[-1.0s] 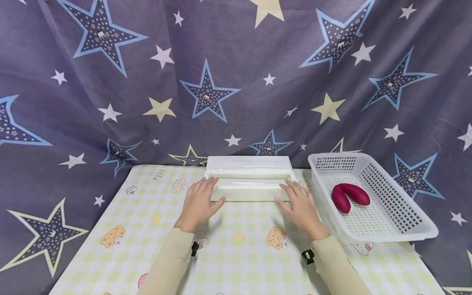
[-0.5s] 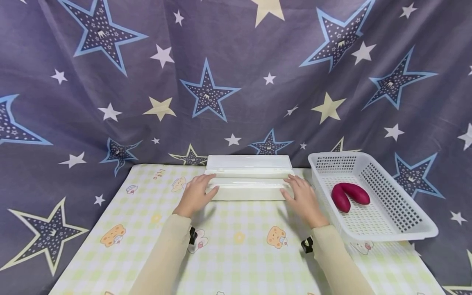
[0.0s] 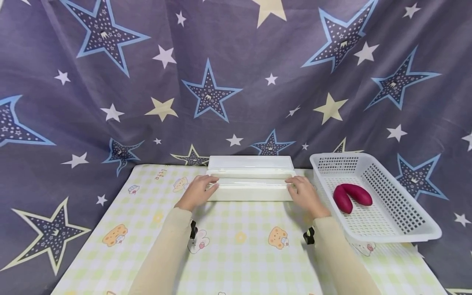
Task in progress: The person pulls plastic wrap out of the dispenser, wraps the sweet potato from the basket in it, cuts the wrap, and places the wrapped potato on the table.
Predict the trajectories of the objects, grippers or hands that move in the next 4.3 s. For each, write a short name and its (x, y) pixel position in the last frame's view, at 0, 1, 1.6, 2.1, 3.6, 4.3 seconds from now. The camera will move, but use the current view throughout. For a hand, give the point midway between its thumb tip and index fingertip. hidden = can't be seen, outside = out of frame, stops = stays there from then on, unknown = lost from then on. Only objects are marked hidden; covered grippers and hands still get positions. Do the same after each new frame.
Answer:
left hand: (213, 181) (213, 181) (213, 180) (212, 178) (211, 172) (211, 167)
right hand: (280, 182) (280, 183) (280, 183) (280, 183) (281, 175) (284, 169)

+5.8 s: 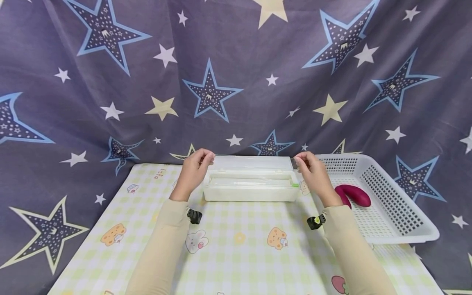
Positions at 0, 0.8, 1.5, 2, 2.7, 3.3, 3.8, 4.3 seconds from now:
clear plastic wrap sheet: (253, 169) (254, 162) (255, 157) (255, 155) (255, 153) (256, 157) (255, 163) (254, 176)
left hand: (208, 156) (206, 146) (205, 139) (204, 136) (201, 133) (201, 139) (200, 149) (202, 157)
right hand: (289, 159) (294, 150) (298, 143) (300, 139) (303, 135) (302, 145) (299, 157) (297, 168)

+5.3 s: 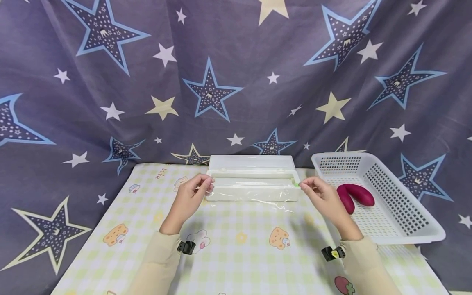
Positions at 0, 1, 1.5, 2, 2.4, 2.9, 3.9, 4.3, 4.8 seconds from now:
clear plastic wrap sheet: (254, 192) (254, 205) (254, 213) (254, 221) (253, 223) (253, 226) stops
left hand: (207, 181) (209, 205) (210, 218) (211, 228) (211, 239) (214, 233) (217, 210) (221, 204) (228, 202)
right hand: (295, 185) (288, 214) (286, 228) (285, 234) (285, 239) (284, 239) (288, 219) (296, 205) (310, 191)

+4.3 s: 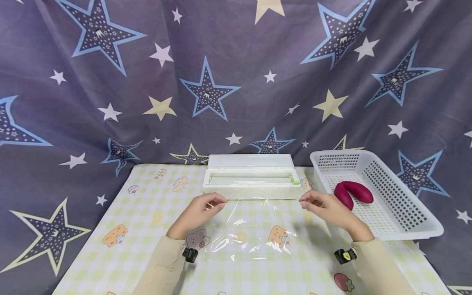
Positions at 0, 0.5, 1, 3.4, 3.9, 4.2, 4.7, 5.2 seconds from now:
purple sweet potato: (343, 197) (343, 197) (343, 197) (343, 191) (340, 183) (333, 176) (313, 177) (295, 191)
left hand: (220, 203) (227, 201) (233, 200) (251, 205) (251, 204) (254, 205) (257, 203) (263, 198)
right hand: (294, 203) (308, 189) (326, 180) (338, 192) (334, 184) (327, 176) (309, 179) (292, 192)

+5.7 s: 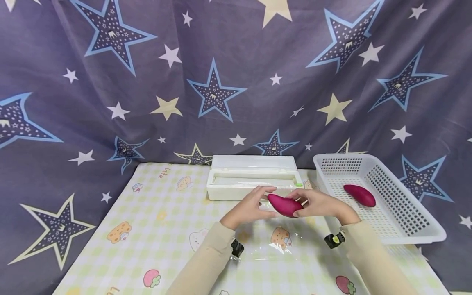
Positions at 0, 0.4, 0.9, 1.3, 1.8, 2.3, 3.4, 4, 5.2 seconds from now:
purple sweet potato: (285, 205) (277, 205) (269, 207) (267, 217) (262, 234) (260, 241) (260, 245) (260, 245) (258, 238)
clear plastic wrap sheet: (257, 230) (257, 230) (257, 230) (257, 230) (257, 230) (257, 230) (257, 230) (258, 225) (257, 218)
left hand: (270, 201) (267, 204) (258, 205) (253, 216) (248, 233) (246, 238) (231, 252) (229, 256) (234, 233)
right hand: (283, 207) (277, 206) (274, 209) (271, 216) (267, 233) (265, 239) (280, 254) (281, 254) (270, 232)

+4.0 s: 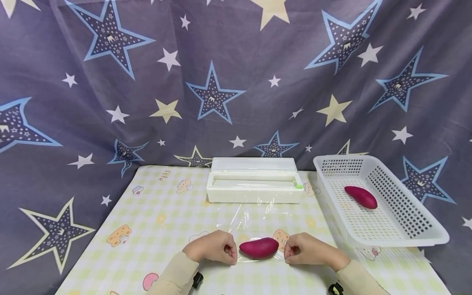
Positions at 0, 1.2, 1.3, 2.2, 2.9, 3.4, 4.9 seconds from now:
purple sweet potato: (260, 247) (258, 240) (258, 239) (257, 229) (258, 229) (259, 227) (256, 221)
clear plastic wrap sheet: (256, 228) (255, 221) (255, 220) (255, 214) (257, 213) (257, 212) (256, 206)
left hand: (228, 259) (234, 236) (234, 234) (234, 225) (248, 226) (248, 227) (247, 221)
right hand: (281, 257) (270, 234) (270, 232) (266, 226) (267, 226) (271, 220) (253, 221)

